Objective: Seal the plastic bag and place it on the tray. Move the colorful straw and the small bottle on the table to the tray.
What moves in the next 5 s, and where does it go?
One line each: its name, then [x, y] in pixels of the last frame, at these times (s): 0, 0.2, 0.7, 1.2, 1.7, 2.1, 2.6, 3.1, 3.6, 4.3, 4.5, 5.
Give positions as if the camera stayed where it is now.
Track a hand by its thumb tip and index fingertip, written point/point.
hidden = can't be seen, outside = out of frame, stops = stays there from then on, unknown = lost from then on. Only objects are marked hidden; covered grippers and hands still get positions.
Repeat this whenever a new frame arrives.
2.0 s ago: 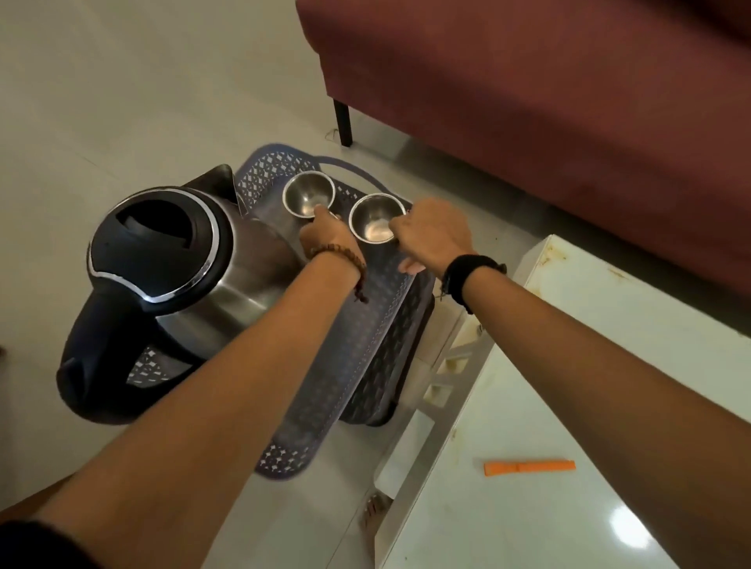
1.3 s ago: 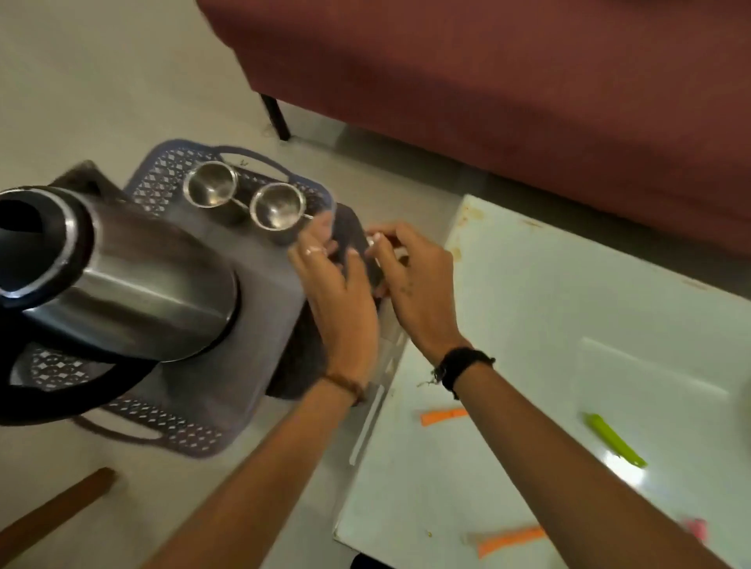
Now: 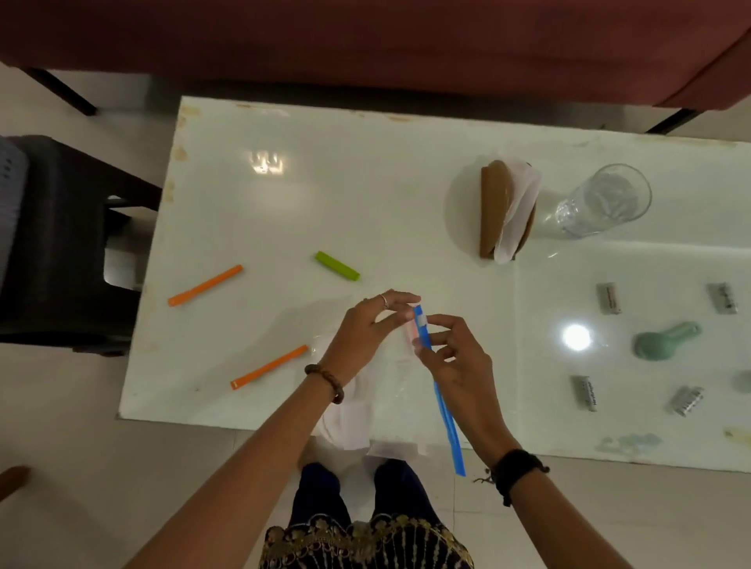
clear zip bag with blue seal: [387, 393] [360, 388] [267, 303] [168, 207] outside outside outside outside outside stops
green bag clip: [337, 265] [337, 265] [337, 265] [337, 265] [337, 265] [337, 265] [337, 265] [337, 265] [337, 265] [337, 265] [335, 261] [242, 296]
pink bag clip: [412, 333] [412, 333] [412, 333] [412, 333] [412, 333] [412, 333] [412, 333] [412, 333] [412, 333] [415, 325] [415, 322] [293, 302]
left hand: [410, 309]/[423, 301] [363, 294]/[366, 298] [207, 209]/[213, 210] outside/[4, 127] outside outside outside outside [43, 215]/[22, 193] [325, 296]/[343, 266] [330, 278]/[355, 257] [242, 280]/[237, 266]
right hand: [416, 340]/[422, 322] [363, 301]/[365, 307] [322, 315]/[331, 331] [209, 228]/[176, 230] outside outside outside outside [58, 214]/[47, 211] [391, 311]/[386, 299] [411, 338]/[408, 317] [284, 293]/[291, 264]

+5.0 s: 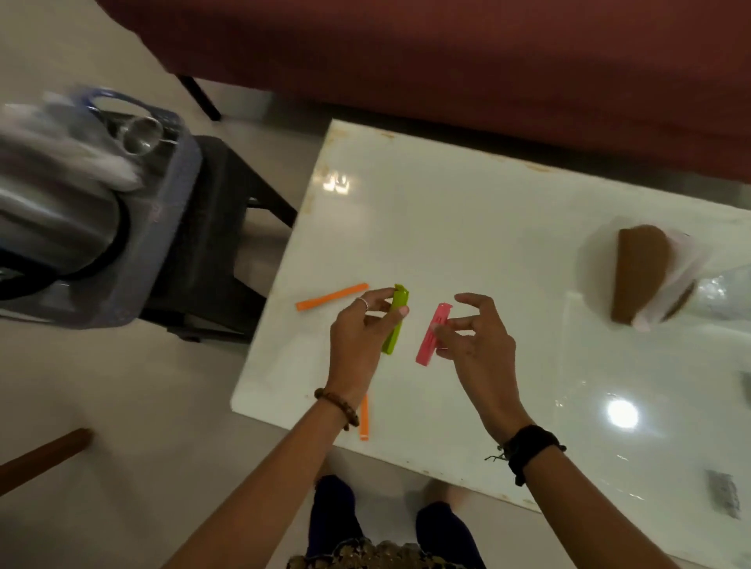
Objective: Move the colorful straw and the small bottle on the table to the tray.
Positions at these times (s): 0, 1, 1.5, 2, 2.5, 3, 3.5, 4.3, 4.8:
orange bag clip: [332, 296] [332, 296] [351, 290] [253, 264] [107, 260] [116, 264] stops
orange bag clip: [364, 418] [365, 404] [365, 397] [288, 298] [196, 298] [102, 299] stops
green bag clip: [395, 319] [123, 278] stops
pink bag clip: [433, 333] [130, 272] stops
small white battery-like cylinder: outside outside outside outside outside outside outside [747, 390] [331, 249]
small white battery-like cylinder: [724, 493] [724, 493] [724, 493] [724, 493] [724, 493] [724, 493] [742, 476] outside [361, 275]
left hand: [405, 304]/[401, 289] [178, 265]/[182, 261] [329, 300]/[339, 281] [237, 283]/[240, 269] [87, 271]/[88, 264] [285, 293]/[293, 291] [709, 450]/[718, 452] outside [337, 262]/[337, 236]
right hand: [443, 325]/[454, 298] [198, 245]/[197, 252] [361, 391]/[381, 393] [279, 304]/[284, 303] [95, 243]/[104, 236] [318, 273]/[323, 276] outside outside [355, 270]/[364, 253]

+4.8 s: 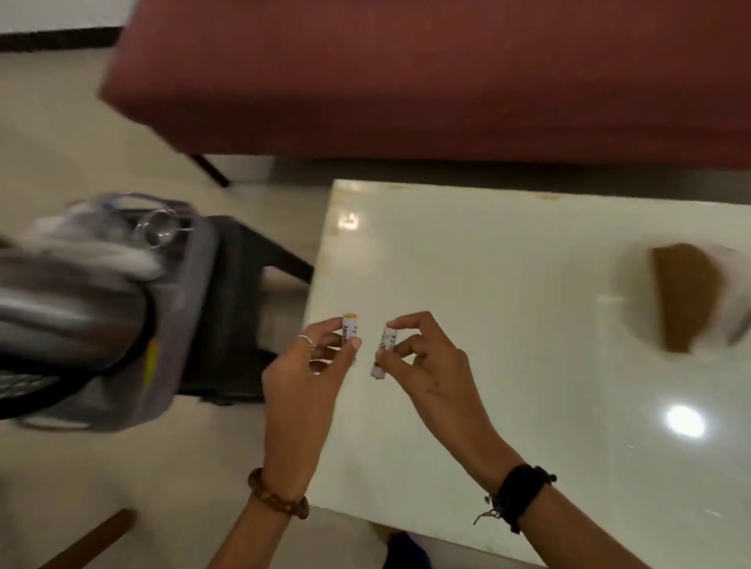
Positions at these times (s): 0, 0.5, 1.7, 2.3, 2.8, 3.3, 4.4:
small white battery-like cylinder: [350, 330] [114, 376] hidden hidden hidden hidden hidden
small white battery-like cylinder: [384, 352] outside hidden hidden hidden hidden hidden
small white battery-like cylinder: outside outside outside outside outside [592, 353] [130, 345]
small white battery-like cylinder: outside outside outside outside outside [613, 384] [147, 342]
left hand: [358, 343]/[354, 317] [106, 371]/[113, 380] outside outside outside [595, 344]/[614, 336] [138, 337]/[141, 328]
right hand: [377, 350]/[384, 331] [112, 355]/[120, 343] outside outside outside [624, 373]/[616, 358] [132, 320]/[135, 321]

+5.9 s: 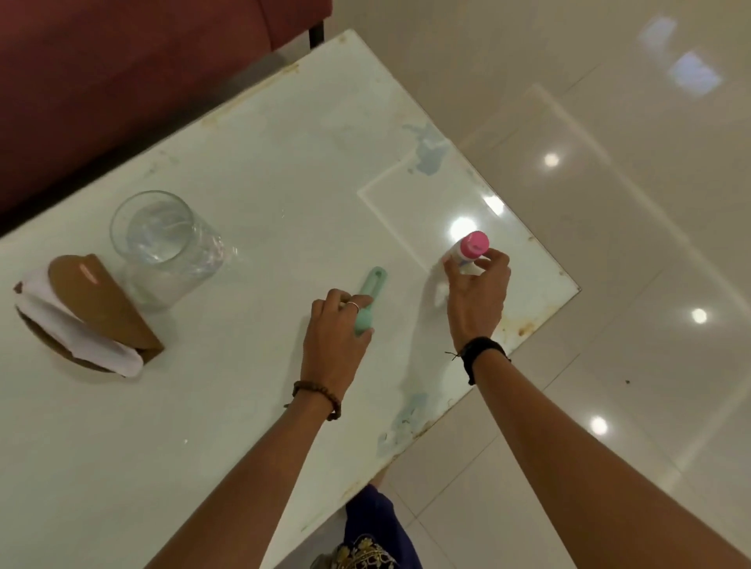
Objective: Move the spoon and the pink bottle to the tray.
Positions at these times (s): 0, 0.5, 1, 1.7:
mint green scoop spoon: [366, 307] [211, 399] outside outside
small bottle with pink cap: [469, 249] [258, 352] outside outside
left hand: [370, 326]/[367, 295] [227, 419]/[210, 384] outside outside
right hand: [449, 253]/[480, 252] [249, 367]/[281, 340] outside outside

